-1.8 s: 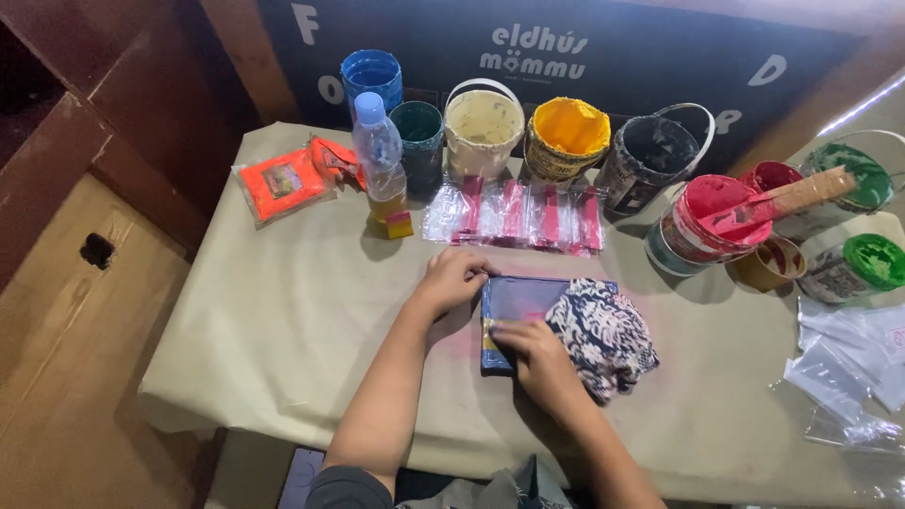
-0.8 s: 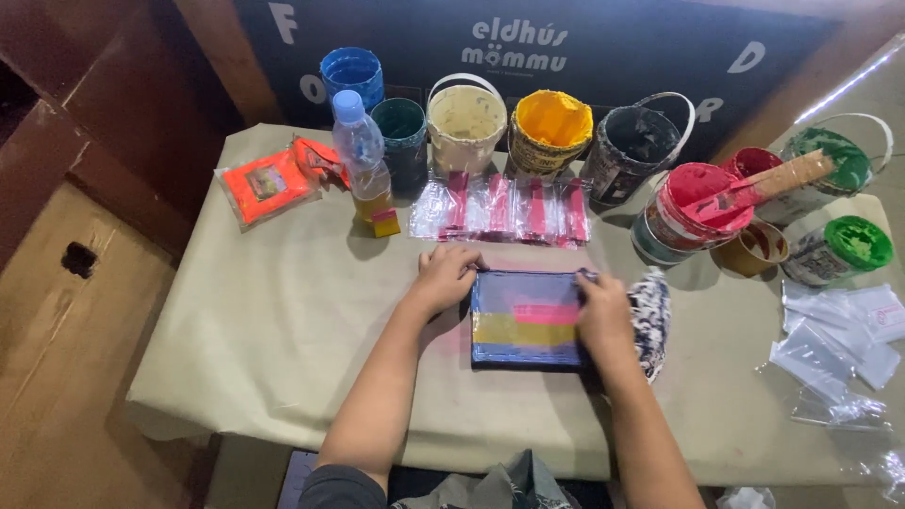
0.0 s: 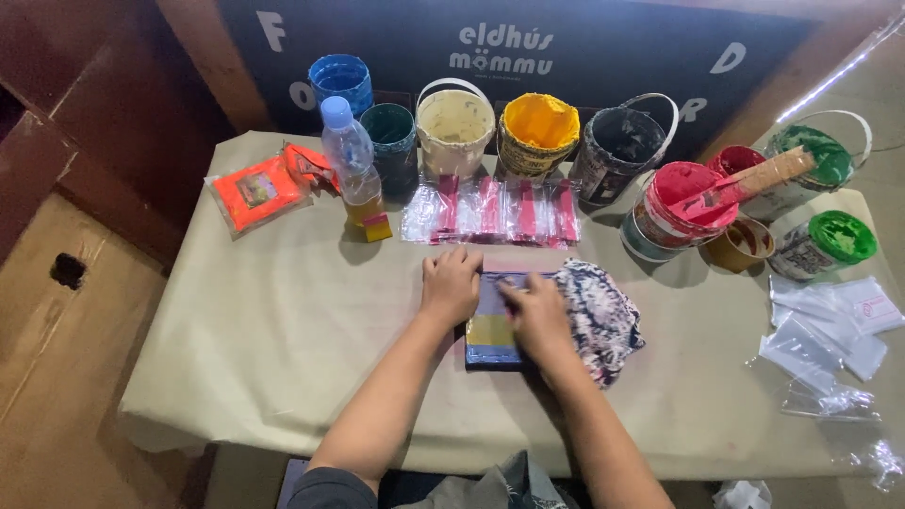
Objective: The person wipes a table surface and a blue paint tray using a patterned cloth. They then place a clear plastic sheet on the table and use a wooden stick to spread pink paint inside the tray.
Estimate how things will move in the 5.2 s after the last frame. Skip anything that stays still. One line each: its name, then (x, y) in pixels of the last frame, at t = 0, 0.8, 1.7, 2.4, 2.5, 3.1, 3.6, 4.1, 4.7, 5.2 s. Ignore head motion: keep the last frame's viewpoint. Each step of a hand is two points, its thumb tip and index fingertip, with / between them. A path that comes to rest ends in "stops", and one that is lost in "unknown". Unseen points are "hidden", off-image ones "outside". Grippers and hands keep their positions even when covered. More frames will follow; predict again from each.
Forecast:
black and white patterned cloth: (600, 318) (646, 322) (620, 324) (642, 329) (622, 324) (650, 314) (644, 323) (645, 319) (595, 334) (649, 337)
right hand: (516, 308)/(501, 290) (586, 327)/(564, 309) (546, 325)/(524, 314) (584, 331)/(572, 301) (558, 332)/(548, 296) (595, 313)/(578, 286) (595, 343)/(570, 316) (602, 353)/(574, 325) (516, 365)/(491, 339) (589, 347)/(576, 314)

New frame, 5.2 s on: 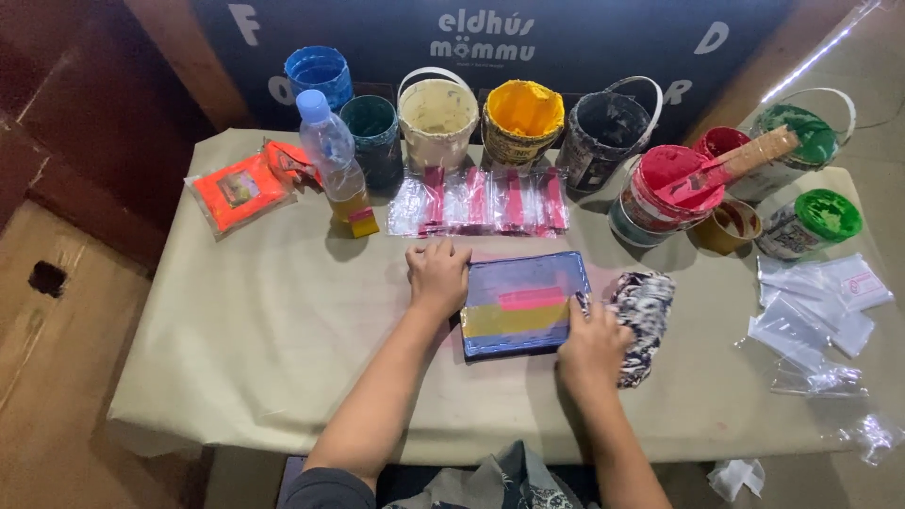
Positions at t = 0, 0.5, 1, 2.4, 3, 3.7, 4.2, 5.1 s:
black and white patterned cloth: (641, 322) (612, 321) (614, 323) (648, 315) (638, 315) (660, 306) (675, 324) (564, 386)
left hand: (464, 265)/(467, 262) (464, 266)/(466, 263) (464, 265)/(465, 264) (464, 267)/(462, 266) (463, 266)/(467, 264) (464, 265)/(464, 264) (467, 260)/(472, 251) (542, 347)/(559, 336)
right hand: (581, 334)/(568, 302) (545, 338)/(518, 311) (546, 337)/(536, 302) (612, 359)/(589, 332) (568, 285)/(551, 262) (606, 309)/(584, 270) (650, 360)/(651, 335) (560, 413)/(553, 362)

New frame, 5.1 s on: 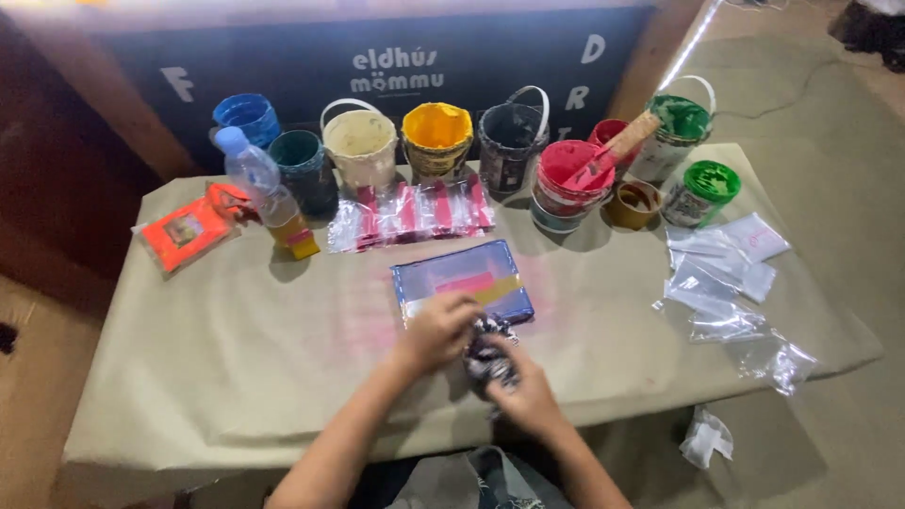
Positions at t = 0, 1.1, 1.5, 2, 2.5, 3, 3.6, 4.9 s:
black and white patterned cloth: (489, 356) (600, 263) (594, 251) (592, 248) (613, 285) (613, 285) (613, 285) (626, 234)
blue tray-like printing frame: (461, 288) (461, 288) (461, 288) (461, 288) (455, 294) (316, 303) (228, 344) (252, 333)
left hand: (468, 326)/(481, 313) (597, 295)/(602, 269) (597, 280)/(600, 254) (506, 306)/(503, 280) (411, 307)/(392, 291) (260, 376)/(229, 352) (266, 408)/(222, 413) (632, 300)/(629, 256)
right hand: (495, 385)/(484, 340) (613, 279)/(608, 253) (607, 263)/(606, 239) (613, 274)/(613, 226) (518, 264)/(514, 245) (407, 276)/(395, 258) (308, 282)/(284, 263) (657, 261)/(667, 230)

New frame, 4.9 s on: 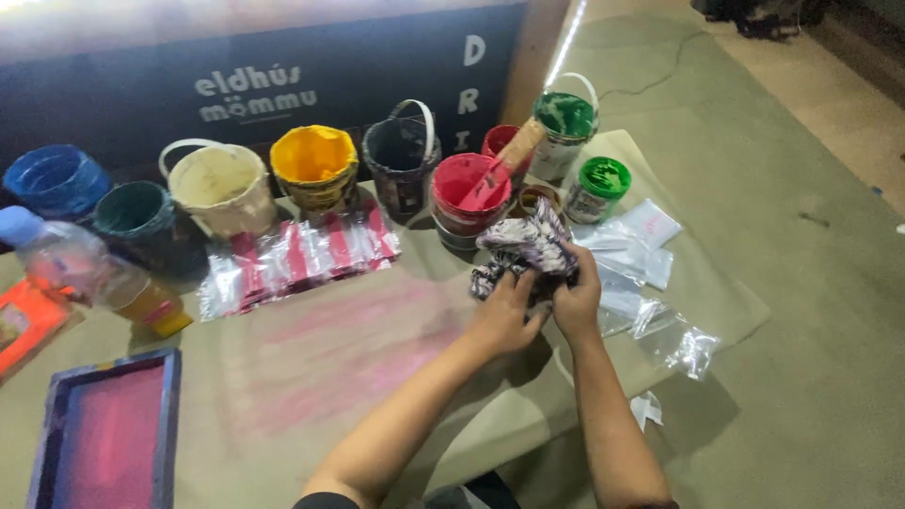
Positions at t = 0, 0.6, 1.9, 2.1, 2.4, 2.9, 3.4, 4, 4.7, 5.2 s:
black and white patterned cloth: (526, 252) (537, 261) (530, 269) (530, 269) (530, 269) (530, 269) (530, 269) (530, 269) (530, 269) (540, 263)
clear plastic sheet: (629, 308) (618, 312) (516, 276) (425, 287) (364, 352) (322, 354) (328, 353) (333, 353) (332, 362) (339, 351)
left hand: (542, 318)/(533, 272) (529, 281)/(530, 239) (466, 253)/(461, 235) (385, 282)/(371, 245) (257, 346)/(283, 315) (226, 355)/(245, 335) (226, 360)/(242, 351) (237, 368)/(241, 345) (224, 383)/(226, 356) (248, 371)/(267, 346)
right hand: (561, 272)/(565, 241) (611, 326)/(611, 315) (594, 304)/(593, 294) (593, 298)/(592, 290) (570, 296)/(563, 281) (384, 323)/(373, 300) (402, 303)/(395, 303) (411, 306)/(400, 297) (418, 308)/(409, 300) (495, 270)/(496, 261)

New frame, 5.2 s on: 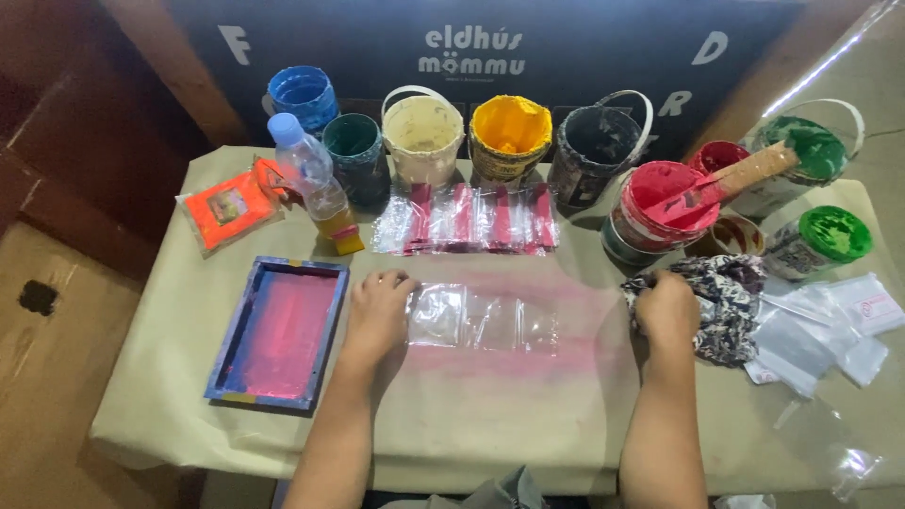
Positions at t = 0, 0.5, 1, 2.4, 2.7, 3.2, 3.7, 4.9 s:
black and white patterned cloth: (711, 304) (649, 304) (638, 299) (637, 299) (640, 299) (637, 301) (623, 298) (632, 304)
clear plastic sheet: (481, 320) (463, 317) stops
left hand: (398, 307)/(419, 291) (499, 313)/(514, 304) (517, 295)/(542, 285) (526, 292)/(529, 285) (519, 299)/(526, 300) (520, 289)/(527, 286) (504, 280)/(509, 275) (534, 276)/(541, 273)
right hand: (649, 293)/(652, 284) (567, 279)/(565, 263) (553, 274)/(549, 266) (574, 290)/(551, 287) (584, 299)/(562, 297) (572, 301)/(546, 292) (549, 290)/(526, 278) (577, 293)/(557, 278)

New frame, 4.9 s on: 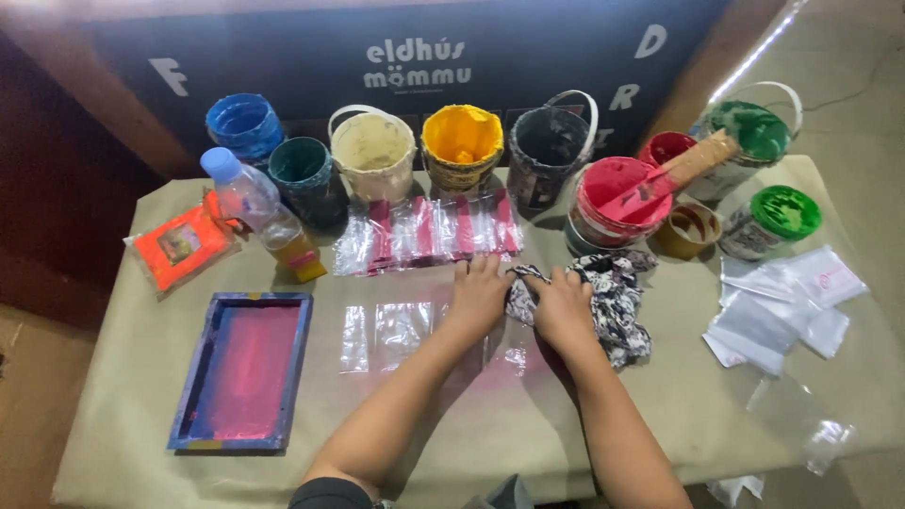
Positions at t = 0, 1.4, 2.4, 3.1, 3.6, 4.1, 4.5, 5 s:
black and white patterned cloth: (601, 304) (568, 318) (563, 317) (561, 313) (564, 315) (596, 324) (661, 316) (658, 322)
clear plastic sheet: (438, 339) (425, 347) (416, 347) (415, 344) (414, 344) (411, 349) (427, 342) (437, 338)
left hand: (503, 285)/(510, 281) (444, 331)/(447, 332) (447, 306)/(457, 289) (443, 302)/(449, 288) (440, 306)/(457, 289) (439, 329)/(443, 322) (453, 359)/(466, 330) (464, 344)/(476, 313)
right hand: (547, 297)/(526, 283) (489, 335)/(469, 329) (484, 317)/(465, 296) (482, 312)/(463, 293) (489, 313)/(469, 297) (587, 319)/(564, 309) (647, 290)/(660, 269) (511, 335)/(498, 306)

